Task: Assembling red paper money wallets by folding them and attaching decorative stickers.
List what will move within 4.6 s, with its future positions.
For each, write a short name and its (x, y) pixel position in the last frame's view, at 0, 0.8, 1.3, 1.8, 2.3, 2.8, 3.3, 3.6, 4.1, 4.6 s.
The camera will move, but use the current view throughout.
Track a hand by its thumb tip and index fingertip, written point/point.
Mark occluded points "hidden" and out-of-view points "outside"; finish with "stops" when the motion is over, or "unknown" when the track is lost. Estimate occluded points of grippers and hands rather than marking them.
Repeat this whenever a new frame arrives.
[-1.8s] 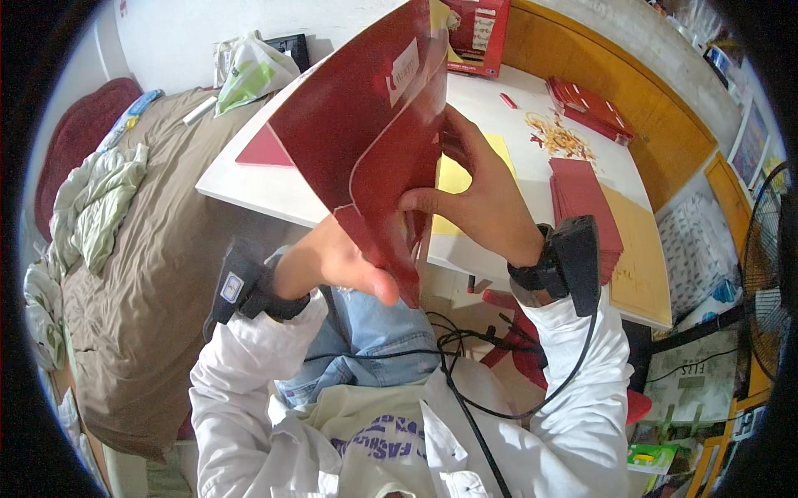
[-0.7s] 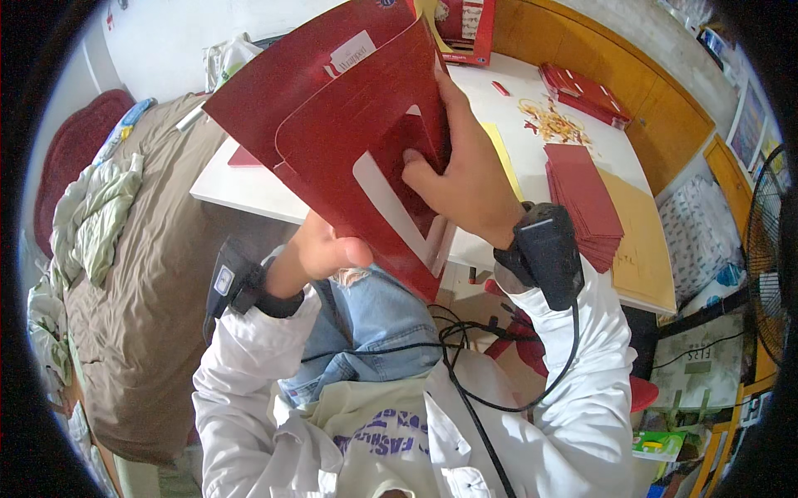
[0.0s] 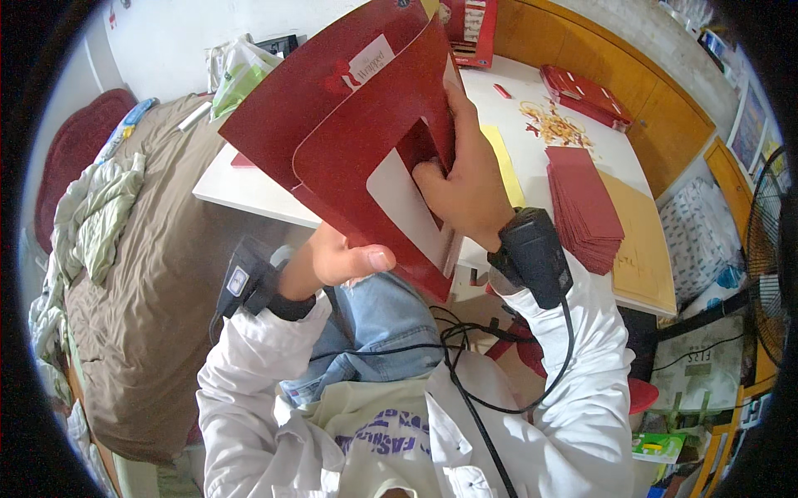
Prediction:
red cardboard wallet package with windows: (393, 149) (393, 163) (455, 132) (413, 113) (426, 104) (438, 126) (442, 147) (435, 145) (433, 148) (438, 141)
left hand: (381, 263)/(399, 198) (366, 241)/(397, 200) (359, 134)/(301, 90) (416, 146)/(381, 98) (412, 123)/(373, 76) (428, 121)/(410, 71) (430, 127)/(420, 90) (452, 161)/(453, 125) (447, 155)/(432, 87) (449, 150)/(427, 81)
right hand: (430, 159)/(445, 75) (434, 175)/(451, 84) (438, 149)/(488, 96) (432, 186)/(434, 100) (440, 201)/(422, 126) (420, 230)/(473, 87) (426, 249)/(438, 115) (429, 258)/(436, 133) (462, 265)/(452, 151) (462, 272)/(454, 163)

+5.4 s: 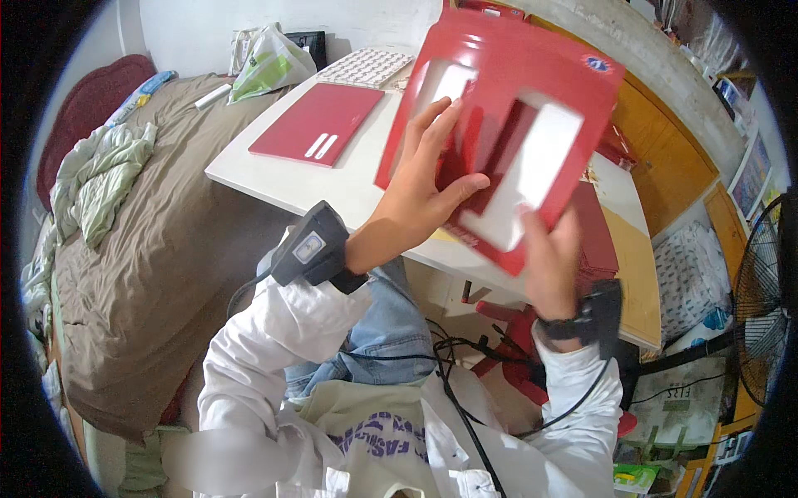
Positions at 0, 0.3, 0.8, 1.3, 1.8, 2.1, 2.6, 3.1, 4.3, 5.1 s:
red cardboard wallet package with windows: (489, 143) (574, 100) (477, 116) stops
yellow backing sheet: (428, 228) (428, 228) (447, 192) (453, 201) (453, 208) (447, 201) (577, 16) (525, 26) (459, 38) (459, 38)
left hand: (475, 180)/(461, 107) (458, 257)/(463, 220) (425, 279)/(450, 252) (427, 298)/(453, 244) (421, 270)/(446, 251) (420, 269)/(446, 245) (421, 234)/(453, 202) (389, 190)/(396, 158) (327, 193)/(336, 147) (324, 172)/(338, 150)
right hand: (521, 206)/(530, 183) (616, 138)/(621, 125) (522, 129)/(520, 126) (476, 150)/(484, 131) (480, 197)/(482, 166) (479, 276)/(473, 229) (623, 57)/(626, 60) (542, 45)/(549, 50) (468, 68)/(480, 52) (431, 198)/(414, 165)

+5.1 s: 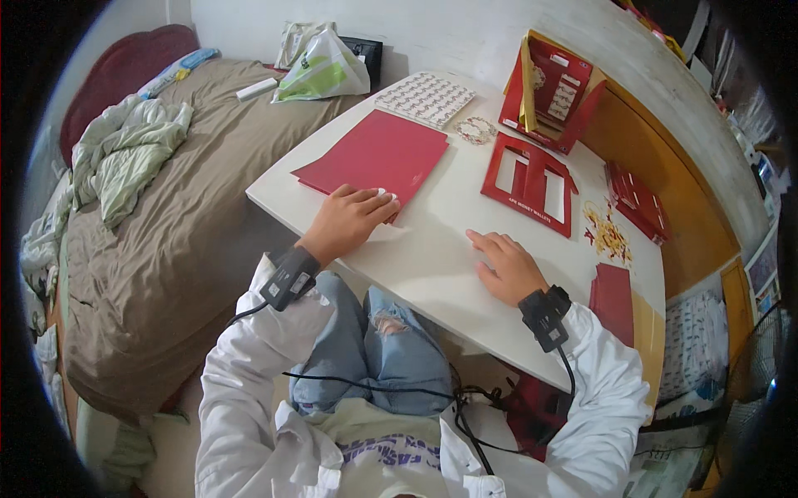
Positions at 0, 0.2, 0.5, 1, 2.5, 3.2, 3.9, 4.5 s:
red paper sheet with white back: (377, 162) (390, 183) (494, 238) (493, 264) (478, 278) (479, 278) (476, 278) (472, 283)
left hand: (377, 221)/(396, 201) (392, 229)/(415, 209) (479, 238)/(548, 204) (498, 239)/(577, 185) (488, 247)/(542, 218) (489, 244)/(546, 226) (487, 238)/(547, 221) (492, 230)/(550, 228)
right hand: (481, 267)/(471, 232) (478, 265)/(484, 221) (514, 237)/(520, 217) (548, 258)/(541, 238) (528, 258)/(524, 241) stops

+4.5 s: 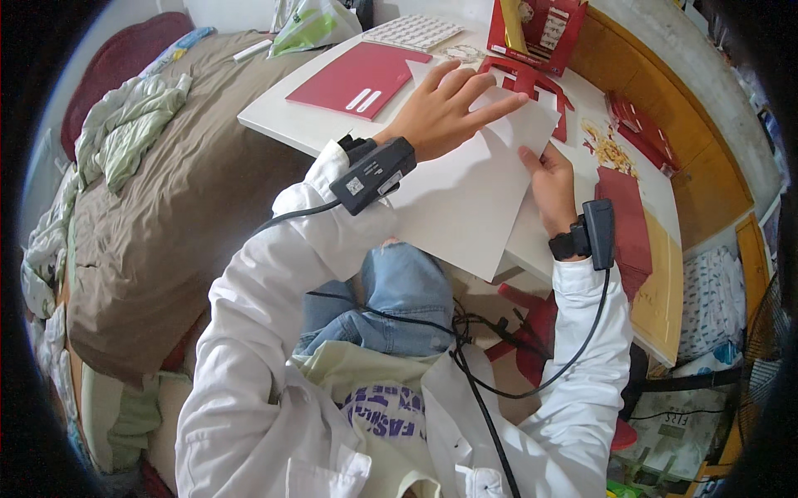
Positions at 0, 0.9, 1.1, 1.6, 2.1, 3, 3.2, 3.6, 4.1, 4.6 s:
red paper sheet with white back: (461, 181) (477, 198) stops
left hand: (474, 118)/(530, 98) (480, 166)/(523, 151) (480, 169)/(523, 148) (479, 175)/(507, 149) (484, 179)/(499, 150) stops
right hand: (520, 147)/(516, 133) (544, 167)/(543, 130) (554, 167)/(551, 129) (523, 154)/(516, 142) (512, 159)/(508, 148) stops

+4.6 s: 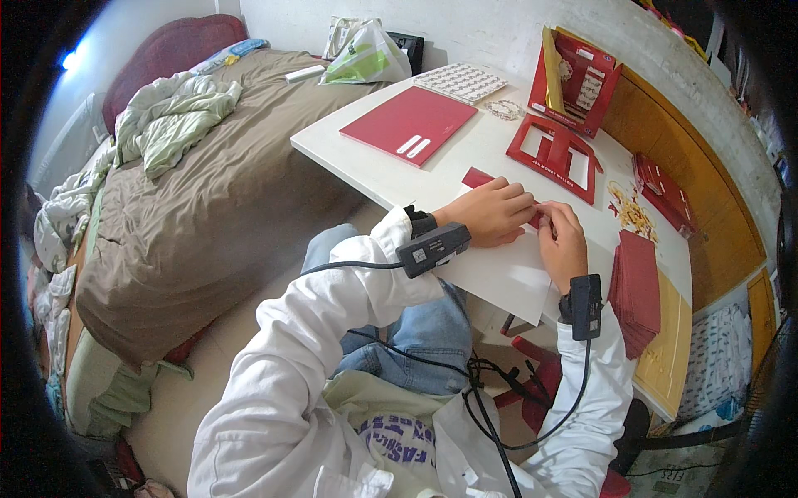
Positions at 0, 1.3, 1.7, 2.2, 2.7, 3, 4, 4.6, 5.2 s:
left hand: (516, 233)/(530, 212) (514, 236)/(525, 185) (513, 239)/(519, 189) (514, 240)/(518, 192) (514, 241)/(518, 197) (515, 235)/(518, 197) (508, 220)/(487, 175) (510, 219)/(505, 168) (499, 211)/(505, 205)
right hand: (543, 220)/(541, 209) (536, 230)/(538, 204) (534, 234)/(536, 202) unknown

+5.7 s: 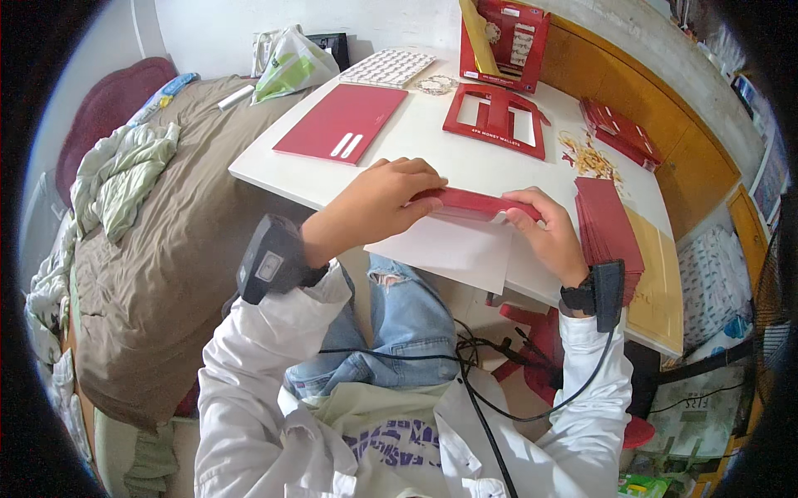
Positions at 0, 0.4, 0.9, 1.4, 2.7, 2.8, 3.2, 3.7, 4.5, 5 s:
red paper sheet with white back: (451, 227) (451, 228) (455, 237) (469, 234) (491, 251) (492, 252) (484, 234) (483, 245) (482, 227) (473, 246)
left hand: (435, 203)/(443, 185) (440, 184)/(439, 175) (486, 199)/(482, 186) (479, 195)/(462, 180) (487, 199)/(457, 187) (485, 192)/(452, 183) (468, 167)/(432, 165) (473, 186)/(475, 178) (448, 280)/(471, 216) (411, 319)/(461, 247)
right hand: (507, 213)/(506, 200) (512, 202)/(514, 194) (511, 192)/(516, 193) (539, 197)/(535, 194) (502, 192)/(512, 193) (505, 190)/(514, 191) (534, 194)/(537, 175) (521, 189)/(521, 187) (555, 195)/(557, 181) (516, 320)/(526, 250)

